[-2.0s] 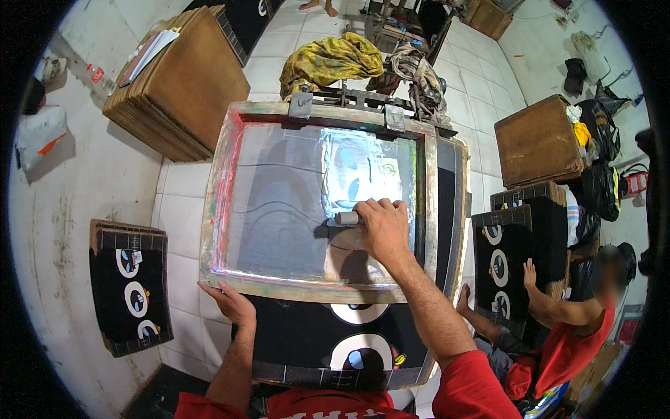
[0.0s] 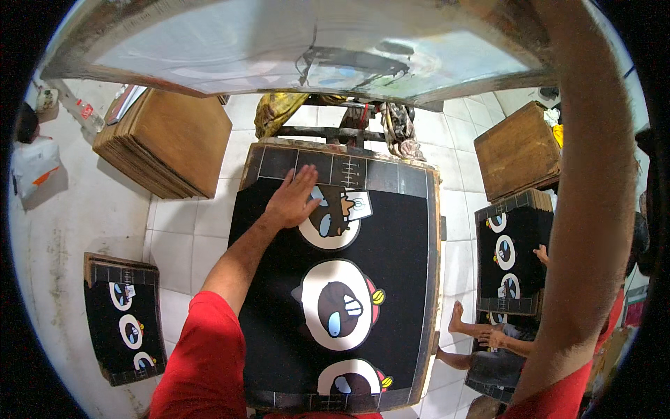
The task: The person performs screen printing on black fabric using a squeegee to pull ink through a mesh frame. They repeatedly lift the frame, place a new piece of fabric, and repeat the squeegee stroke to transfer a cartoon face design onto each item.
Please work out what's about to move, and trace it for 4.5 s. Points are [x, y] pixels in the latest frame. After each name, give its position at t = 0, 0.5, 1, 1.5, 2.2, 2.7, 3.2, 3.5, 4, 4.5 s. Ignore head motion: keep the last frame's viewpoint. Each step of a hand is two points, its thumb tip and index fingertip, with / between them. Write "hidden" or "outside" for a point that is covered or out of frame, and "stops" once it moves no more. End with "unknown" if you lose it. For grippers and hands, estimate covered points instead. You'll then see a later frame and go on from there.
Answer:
wooden screen printing frame: [304, 42] [275, 235] [299, 230] [297, 234] stops
small squeegee: hidden [365, 284] [337, 240] [338, 242] [334, 200] [325, 170] [336, 237] [330, 214] [346, 187] [334, 172]
left hand: [315, 198]/[313, 170] [118, 302]/[137, 277] [195, 307]/[196, 304] [204, 315]/[191, 314] stops
right hand: outside [385, 292]/[376, 276] [339, 246]/[330, 236] [341, 248]/[333, 237] [334, 204]/[329, 193] [327, 177]/[314, 166] [341, 235]/[330, 231] [337, 212]/[325, 207] [340, 197]/[347, 184] [338, 182]/[331, 168]

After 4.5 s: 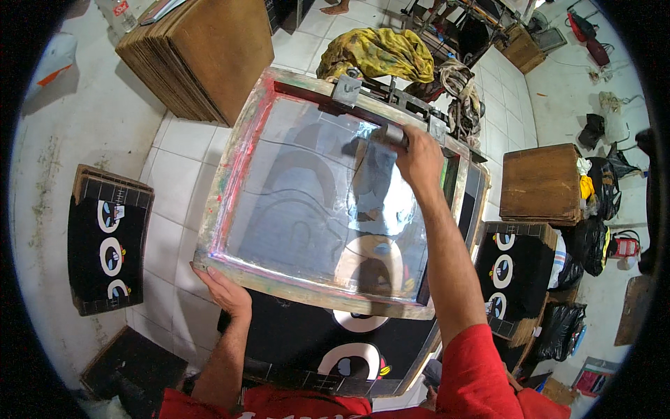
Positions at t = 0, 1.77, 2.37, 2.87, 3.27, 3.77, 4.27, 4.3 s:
wooden screen printing frame: [335, 194] [335, 192] [336, 194] [337, 194] [346, 206] [431, 142] [476, 29] [465, 24]
small squeegee: [404, 141] [388, 218] [398, 199] [391, 177] [393, 269] [606, 158] hidden hidden
left hand: [210, 268]/[190, 261] [210, 274]/[190, 262] [213, 281]/[191, 267] [214, 278]/[191, 266] [209, 275]/[189, 260] [180, 252]/[171, 234] [248, 366]/[245, 360] [248, 366]/[243, 359]
right hand: [404, 153]/[402, 136] [393, 226]/[390, 213] [398, 208]/[396, 191] [393, 183]/[395, 169] [404, 287]/[404, 266] [598, 179]/[621, 163] unknown

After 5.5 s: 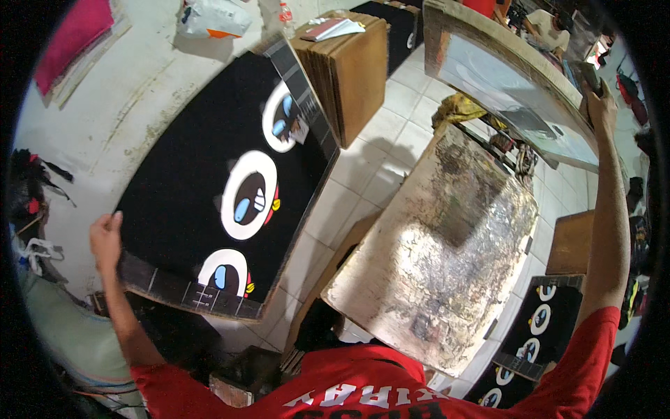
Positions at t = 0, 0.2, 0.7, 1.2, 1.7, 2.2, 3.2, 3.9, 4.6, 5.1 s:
wooden screen printing frame: [513, 89] [514, 85] [511, 79] [516, 92] [515, 94] [517, 82] [533, 84] [440, 196] stops
small squeegee: [588, 80] [586, 80] [587, 80] hidden hidden hidden hidden [486, 212] [481, 174] [486, 167]
board with printed black fabric: [230, 189] [212, 170] [361, 221] [440, 252] [440, 254] [440, 252] [431, 280] stops
left hand: [119, 214]/[117, 226] [89, 234]/[95, 250] [242, 262]/[237, 278] [340, 280]/[327, 271] [338, 280]/[322, 270] [339, 275]/[320, 258] [465, 158]/[464, 139] [333, 201]/[339, 204] [343, 214]/[321, 209] [345, 216]/[323, 209]
right hand: [584, 81]/[597, 75] [581, 79]/[594, 74] [582, 85]/[596, 78] [586, 79]/[598, 74] [587, 68]/[596, 62] [586, 63]/[594, 60] [588, 44]/[589, 38] [487, 226]/[492, 210] [482, 180]/[482, 170] [487, 175]/[487, 165]

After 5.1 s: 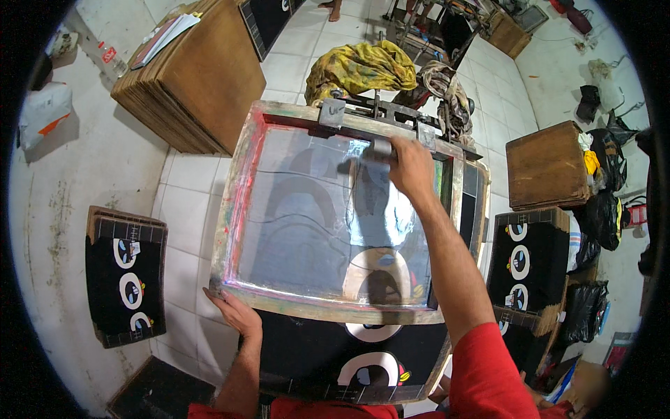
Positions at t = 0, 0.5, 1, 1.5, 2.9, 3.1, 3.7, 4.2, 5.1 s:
wooden screen printing frame: [337, 212] [340, 213] [340, 214] [339, 214] hidden hidden [425, 29] [430, 38] [403, 29]
small squeegee: [390, 152] [386, 223] [384, 236] [384, 237] hidden hidden hidden hidden outside
board with printed black fabric: hidden hidden hidden hidden hidden hidden hidden [267, 329] [127, 369]
left hand: [223, 292]/[203, 287] [222, 290]/[204, 287] [220, 288]/[205, 284] [222, 298]/[202, 289] [315, 279]/[299, 260] [275, 289]/[258, 273] [271, 376]/[270, 372] [265, 375]/[255, 370] [96, 385]/[98, 384]
right hand: [395, 162]/[391, 148] [392, 230]/[389, 220] [391, 245]/[383, 229] [394, 249]/[386, 232] unknown

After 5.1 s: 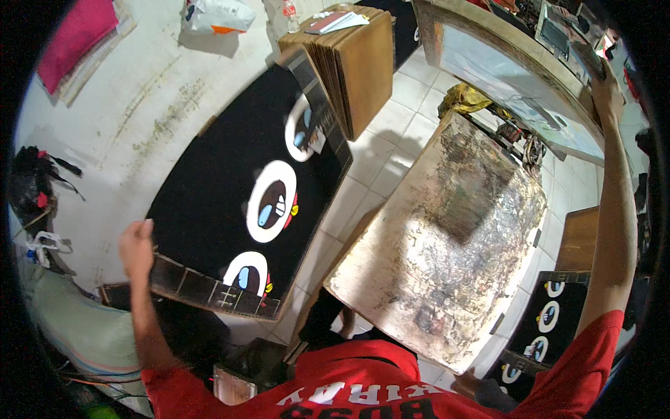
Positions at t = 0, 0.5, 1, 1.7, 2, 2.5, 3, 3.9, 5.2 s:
wooden screen printing frame: [513, 79] [506, 74] [509, 78] [515, 74] [509, 83] [517, 123] [444, 185] [444, 189] [450, 190]
small squeegee: [590, 63] [590, 70] [592, 75] [585, 87] [581, 93] [574, 103] [489, 200] [486, 181] [479, 208]
board with printed black fabric: [251, 194] [276, 179] [433, 245] [449, 243] [447, 243] [461, 245] stops
left hand: [148, 222]/[146, 226] [152, 262]/[154, 275] [312, 264]/[310, 272] [340, 266]/[323, 256] [339, 264]/[319, 251] [361, 182]/[346, 165] [339, 184]/[345, 190] [354, 203]/[330, 200] [355, 209]/[331, 204]
right hand: [595, 70]/[600, 55] [593, 77]/[596, 60] [596, 81]/[598, 63] [595, 64]/[595, 43] [592, 53]/[594, 41] [577, 120]/[580, 101] [489, 205]/[487, 195] [479, 185]/[485, 177] [486, 214]/[486, 205]

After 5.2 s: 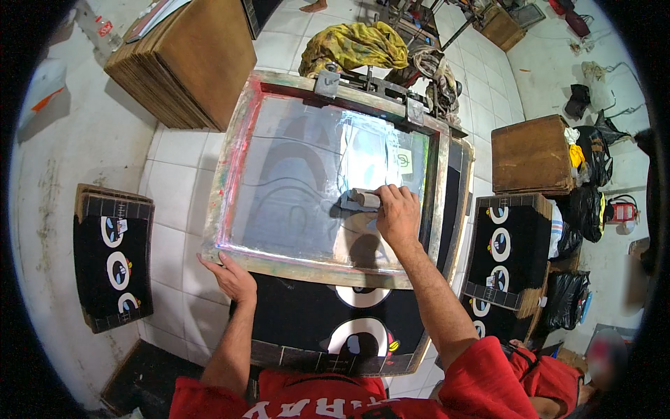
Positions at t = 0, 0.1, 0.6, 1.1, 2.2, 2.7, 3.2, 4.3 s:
wooden screen printing frame: [330, 178] [330, 179] [333, 184] [360, 165] [421, 34] [312, 32] [308, 13] [297, 26]
small squeegee: [373, 199] [375, 195] [384, 231] [521, 178] [566, 5] outside outside hidden
board with printed black fabric: hidden hidden hidden hidden hidden [200, 250] [89, 275] [312, 242]
left hand: [221, 254]/[197, 255] [221, 253]/[197, 254] [207, 245]/[210, 240] [144, 236]/[151, 207] [259, 359]/[250, 353] [167, 305]/[165, 304] unknown
right hand: [384, 203]/[381, 194] [384, 202]/[380, 192] [391, 250]/[387, 228] [520, 208]/[540, 180] [562, 20]/[575, 9] outside outside outside

